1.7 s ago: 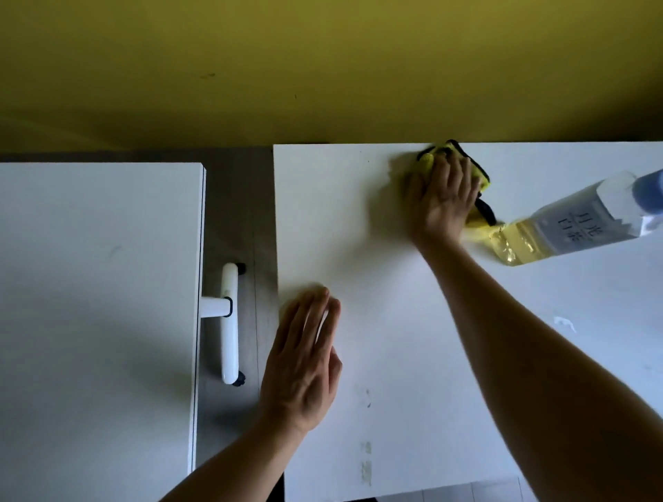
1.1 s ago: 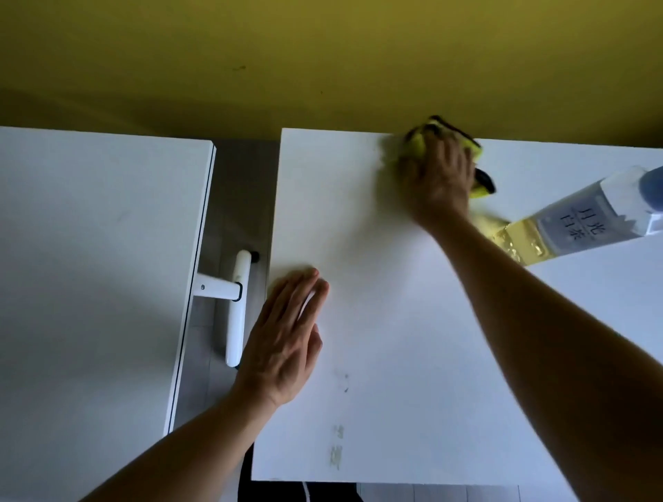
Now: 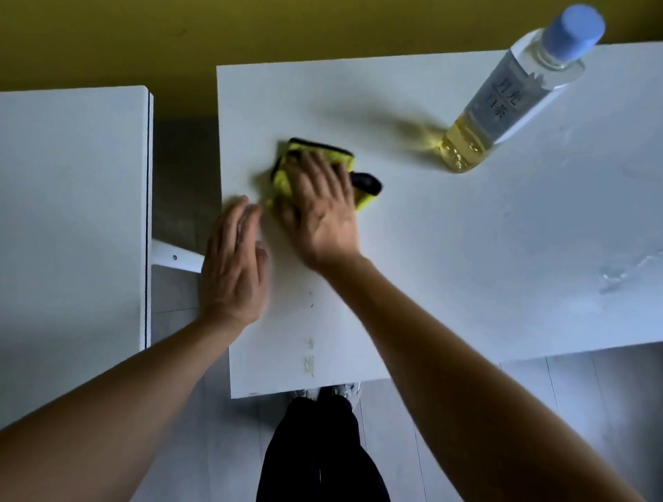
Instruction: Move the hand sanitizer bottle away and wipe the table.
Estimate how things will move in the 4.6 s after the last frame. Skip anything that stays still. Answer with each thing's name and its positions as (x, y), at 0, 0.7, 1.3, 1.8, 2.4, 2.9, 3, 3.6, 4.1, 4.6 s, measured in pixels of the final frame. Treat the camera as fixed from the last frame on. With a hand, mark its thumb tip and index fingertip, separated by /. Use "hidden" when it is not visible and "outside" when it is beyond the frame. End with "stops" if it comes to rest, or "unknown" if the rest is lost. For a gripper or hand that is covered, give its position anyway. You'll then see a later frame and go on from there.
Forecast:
clear bottle of yellow liquid with blue cap: (513, 95) (513, 95) (513, 95) (471, 104) (340, 111) stops
yellow cloth with black trim: (319, 178) (336, 269) (543, 232) (553, 228) (488, 245) (612, 292) (606, 287) (545, 187) (403, 140) (540, 96)
left hand: (251, 243)/(252, 208) (259, 244)/(269, 214) (450, 208)/(404, 163) (482, 143)/(429, 127) (345, 195)/(301, 172) (369, 254)/(363, 219) (368, 253)/(363, 218) (370, 251)/(372, 220) (393, 237)/(386, 209) (418, 186)/(415, 159)
right hand: (284, 201)/(295, 165) (300, 296)/(315, 255) (502, 240)/(519, 210) (511, 234)/(534, 204) (450, 257)/(471, 224) (572, 292)/(598, 269) (565, 278)/(597, 262) (509, 193)/(523, 167) (387, 171)/(371, 141) (503, 93)/(519, 79)

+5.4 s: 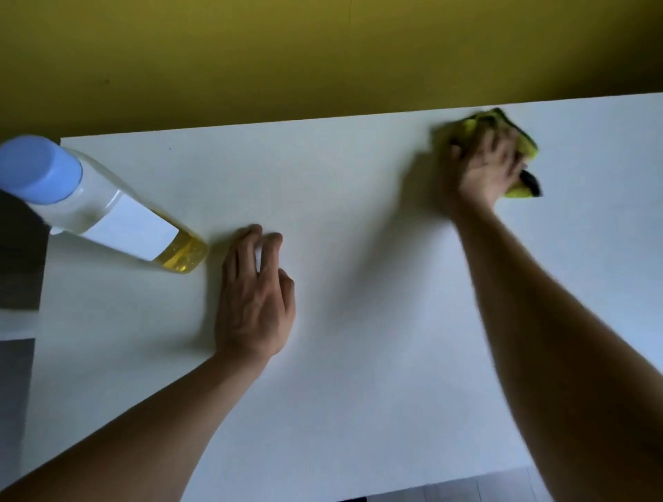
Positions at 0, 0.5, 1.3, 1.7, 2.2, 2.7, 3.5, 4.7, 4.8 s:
yellow cloth with black trim: (494, 153) (437, 209) (444, 351) (623, 388) (622, 421) (478, 388) (435, 293) (549, 177) (581, 156)
left hand: (273, 270)/(272, 239) (270, 271)/(270, 243) (351, 320)/(355, 284) (403, 361)/(408, 314) (399, 356)/(403, 312) (389, 348)/(388, 304) (381, 345)/(370, 303) (415, 310)/(403, 270) (448, 281)/(449, 241)
right hand: (456, 149)/(481, 134) (396, 224)/(413, 190) (401, 371)/(419, 330) (571, 384)/(595, 351) (568, 432)/(596, 390) (435, 412)/(454, 367) (398, 324)/(407, 280) (516, 186)/(529, 156) (547, 158)/(565, 134)

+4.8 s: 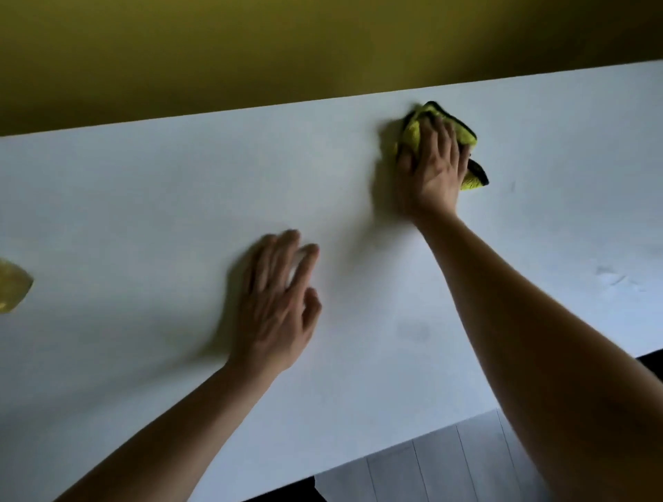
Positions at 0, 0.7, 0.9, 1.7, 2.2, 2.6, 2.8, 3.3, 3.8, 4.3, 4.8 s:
yellow cloth with black trim: (438, 148) (357, 107) (492, 111) (514, 142) (414, 213) (579, 197) (546, 221) (512, 270) (475, 330) (647, 317) (575, 300)
left hand: (305, 286)/(307, 245) (336, 255)/(342, 220) (336, 253)/(343, 220) (363, 256)/(362, 216) (357, 259)/(351, 221) (360, 258)/(359, 216) (362, 260)/(358, 219) (361, 258)/(357, 218) (364, 258)/(363, 221) (518, 311)/(516, 272) (515, 302)/(509, 260)
right hand: (406, 151)/(426, 124) (323, 127)/(333, 96) (463, 113)/(475, 89) (486, 155)/(494, 127) (379, 241)/(390, 204) (546, 206)/(559, 180) (505, 231)/(524, 203) (475, 286)/(492, 252) (437, 354)/(458, 312) (609, 324)/(631, 294) (544, 321)/(551, 285)

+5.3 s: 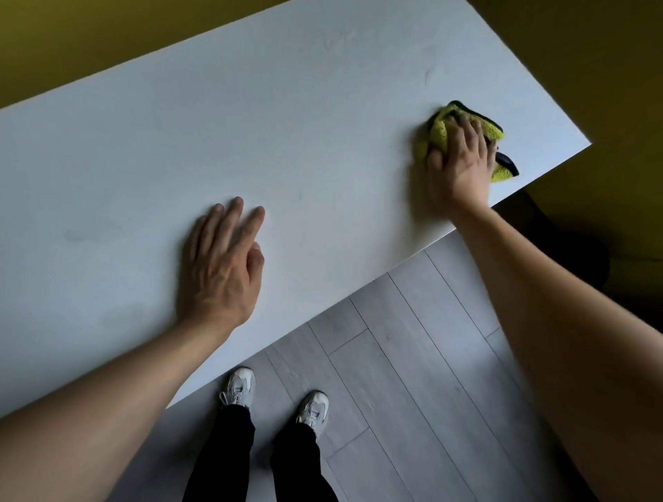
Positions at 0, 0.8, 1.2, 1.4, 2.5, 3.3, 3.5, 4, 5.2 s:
yellow cloth with black trim: (466, 144) (463, 172) (332, 178) (278, 182) (396, 27) outside (303, 2) (324, 1) (376, 16)
left hand: (249, 241)/(252, 207) (246, 244)/(248, 207) (245, 245)/(237, 205) (239, 243)/(230, 214) (230, 141)/(217, 106) (224, 139)/(205, 106) (222, 140)/(204, 106) (240, 121)/(221, 98) (334, 75)/(320, 55)
right hand: (435, 155)/(451, 129) (433, 188)/(443, 158) (300, 209)/(304, 169) (265, 216)/(255, 179) (368, 41)/(377, 18) (311, 5)/outside (272, 16)/(286, 1) (307, 26)/(302, 5) (358, 36)/(354, 20)

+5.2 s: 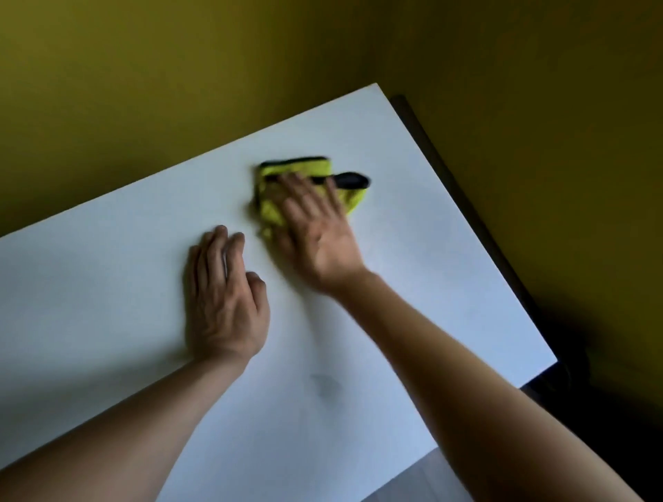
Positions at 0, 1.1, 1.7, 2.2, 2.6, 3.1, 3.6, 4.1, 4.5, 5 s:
yellow cloth with black trim: (304, 194) (470, 229) (350, 336) (476, 319) (356, 420) (504, 361) (421, 283) (405, 144) (377, 90) (420, 148)
left hand: (244, 271)/(231, 236) (243, 269)/(235, 236) (242, 269)/(233, 237) (257, 274)/(250, 241) (276, 331)/(264, 286) (288, 337)/(266, 292) (288, 340)/(267, 296) (317, 269)/(306, 226) (337, 230)/(332, 181) (341, 229)/(332, 183)
right hand: (276, 225)/(278, 192) (444, 238)/(462, 214) (319, 368)/(328, 325) (433, 341)/(450, 301) (328, 468)/(328, 416) (461, 378)/(483, 338) (383, 302)/(400, 266) (376, 157)/(390, 129) (363, 91)/(383, 77) (411, 150)/(426, 145)

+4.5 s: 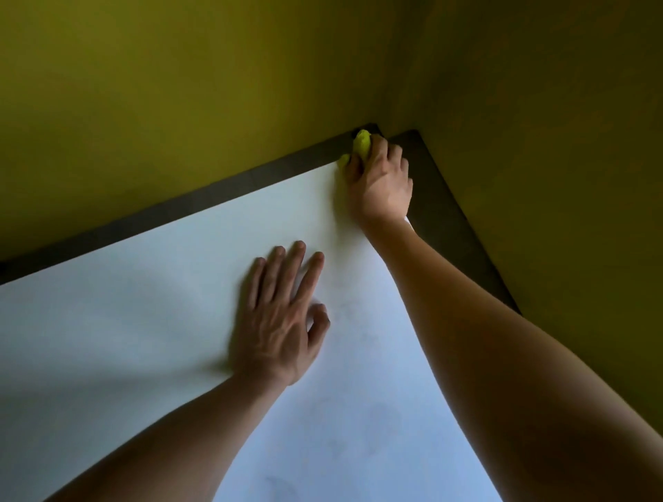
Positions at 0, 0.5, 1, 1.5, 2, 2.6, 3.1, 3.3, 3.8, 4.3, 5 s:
yellow cloth with black trim: (368, 155) (409, 221) (398, 196) (408, 221) (470, 338) (456, 311) (510, 416) (476, 353) (541, 468) outside outside
left hand: (313, 305)/(311, 252) (316, 305)/(311, 254) (315, 304)/(310, 253) (315, 304)/(310, 252) (317, 306)/(313, 253) (363, 437)/(366, 378) (365, 438)/(369, 379) (364, 437)/(369, 380) (367, 441)/(368, 380) (363, 438)/(365, 382) (314, 496)/(342, 442)
right hand: (352, 157)/(376, 142) (398, 223)/(416, 216) (381, 197)/(398, 198) (391, 214)/(410, 214) (458, 346)/(473, 334) (442, 309)/(457, 298) (495, 413)/(511, 398) (465, 350)/(482, 332) (531, 469)/(561, 472) outside outside

